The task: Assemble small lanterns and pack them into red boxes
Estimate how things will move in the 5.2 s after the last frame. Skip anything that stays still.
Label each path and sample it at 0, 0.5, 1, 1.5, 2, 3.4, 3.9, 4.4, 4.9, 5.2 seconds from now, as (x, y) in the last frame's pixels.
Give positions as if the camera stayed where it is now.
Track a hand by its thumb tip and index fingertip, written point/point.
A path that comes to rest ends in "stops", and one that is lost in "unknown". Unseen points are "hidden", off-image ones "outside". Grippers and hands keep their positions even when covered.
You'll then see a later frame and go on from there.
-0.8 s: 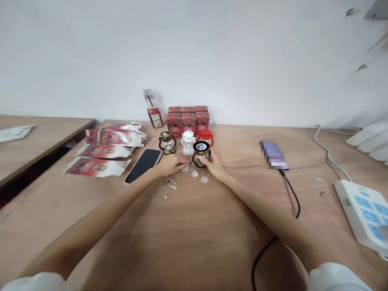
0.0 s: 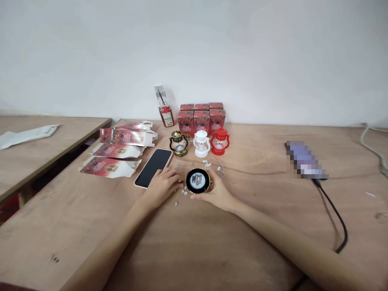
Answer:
black and gold lantern: (199, 181) (199, 180) (198, 185) (201, 184) (213, 178) (219, 164) (212, 174) (206, 188) stops
white battery cover: hidden hidden hidden hidden hidden (200, 181) (199, 186) (203, 193) (203, 191) (203, 190)
left hand: (183, 183)/(182, 184) (180, 179)/(179, 181) (192, 180)/(195, 182) (199, 193)/(202, 181) (212, 194)/(213, 176) (198, 188)/(200, 187) (191, 197)/(200, 191) (192, 200)/(203, 197) (195, 198)/(203, 193) (196, 195)/(202, 192)
right hand: (191, 198)/(196, 175) (190, 198)/(195, 174) (190, 200)/(194, 176) (192, 197)/(197, 176) (203, 189)/(210, 170) (207, 174)/(217, 161) (204, 183)/(211, 166) (205, 191)/(204, 175) stops

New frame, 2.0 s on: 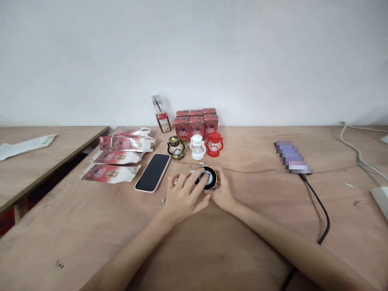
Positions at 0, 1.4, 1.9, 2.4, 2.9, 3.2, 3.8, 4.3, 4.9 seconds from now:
black and gold lantern: (209, 178) (214, 165) (208, 174) (203, 187) (203, 185) (203, 185) (202, 185) (201, 189) (200, 190)
white battery cover: hidden (197, 182) (196, 184) (200, 191) stops
left hand: (209, 192)/(209, 175) (196, 188)/(198, 187) (189, 195)/(197, 189) (191, 198)/(200, 194) (193, 196)/(200, 191) (194, 193)/(199, 190) (192, 195)/(199, 190) (195, 190)/(198, 192) (199, 192)/(194, 175)
right hand: (200, 188)/(206, 171) (204, 175)/(213, 162) (202, 182)/(207, 166) (202, 190)/(201, 175) (201, 189)/(201, 173) (200, 189)/(201, 173) (201, 189)/(201, 174) (198, 199)/(196, 189) (197, 197)/(195, 186)

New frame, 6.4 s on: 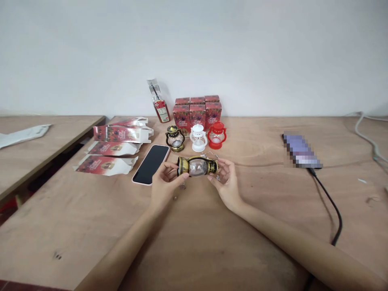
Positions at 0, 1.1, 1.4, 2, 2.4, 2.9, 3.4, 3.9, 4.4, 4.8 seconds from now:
black and gold lantern: (198, 167) (188, 160) (186, 158) (209, 184) stops
left hand: (188, 174)/(176, 170) (177, 165)/(166, 170) (177, 166)/(164, 163) (211, 207)/(209, 177) (198, 155)/(199, 156) (199, 154)/(199, 154) (195, 158)/(193, 159) (190, 159)/(189, 161) (191, 158)/(187, 162) (194, 159)/(192, 162)
right hand: (208, 176)/(219, 162) (205, 181)/(208, 169) (203, 181)/(210, 159) (201, 186)/(201, 167) stops

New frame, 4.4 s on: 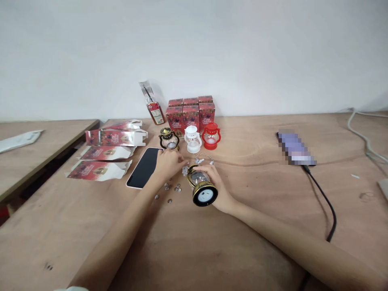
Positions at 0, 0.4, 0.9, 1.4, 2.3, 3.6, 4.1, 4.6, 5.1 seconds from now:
black and gold lantern: (202, 188) (202, 188) (202, 188) (202, 189) (196, 181) (200, 172) (198, 173) stops
white battery cover: (206, 196) (206, 197) (206, 197) (206, 198) (193, 184) hidden hidden hidden hidden
left hand: (186, 160)/(182, 163) (189, 161)/(188, 164) (192, 160)/(189, 162) (186, 159)/(185, 162) (195, 155)/(192, 160) (185, 164)/(187, 174) (187, 166)/(183, 174) (186, 165)/(184, 170) (186, 168)/(184, 175)
right hand: (195, 188)/(193, 171) (195, 188)/(193, 171) (195, 187)/(193, 172) (195, 188)/(193, 172) (199, 185)/(197, 169) (197, 181)/(200, 167) (198, 181)/(199, 169) stops

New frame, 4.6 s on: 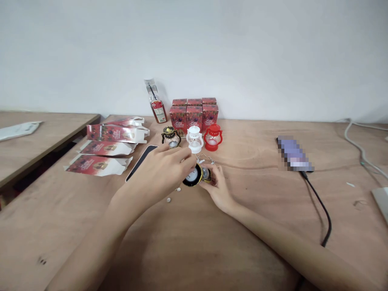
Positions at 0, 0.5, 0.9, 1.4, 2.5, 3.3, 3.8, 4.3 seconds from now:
left hand: (189, 164)/(186, 169) (190, 167)/(187, 173) (185, 162)/(186, 169) (183, 166)/(185, 177) (189, 166)/(183, 175) (190, 165)/(185, 173) (185, 164)/(185, 174) (190, 163)/(191, 166)

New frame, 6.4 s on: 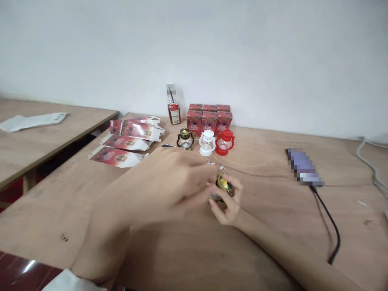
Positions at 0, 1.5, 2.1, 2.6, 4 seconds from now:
black and gold lantern: hidden (200, 201) (201, 200) (213, 184) (216, 190)
thin wire handle: hidden hidden (212, 161) (202, 158) (206, 165)
left hand: (214, 181)/(206, 188) (220, 181)/(219, 173) (215, 157)/(215, 160) (212, 147)/(207, 155) (222, 163)/(213, 166)

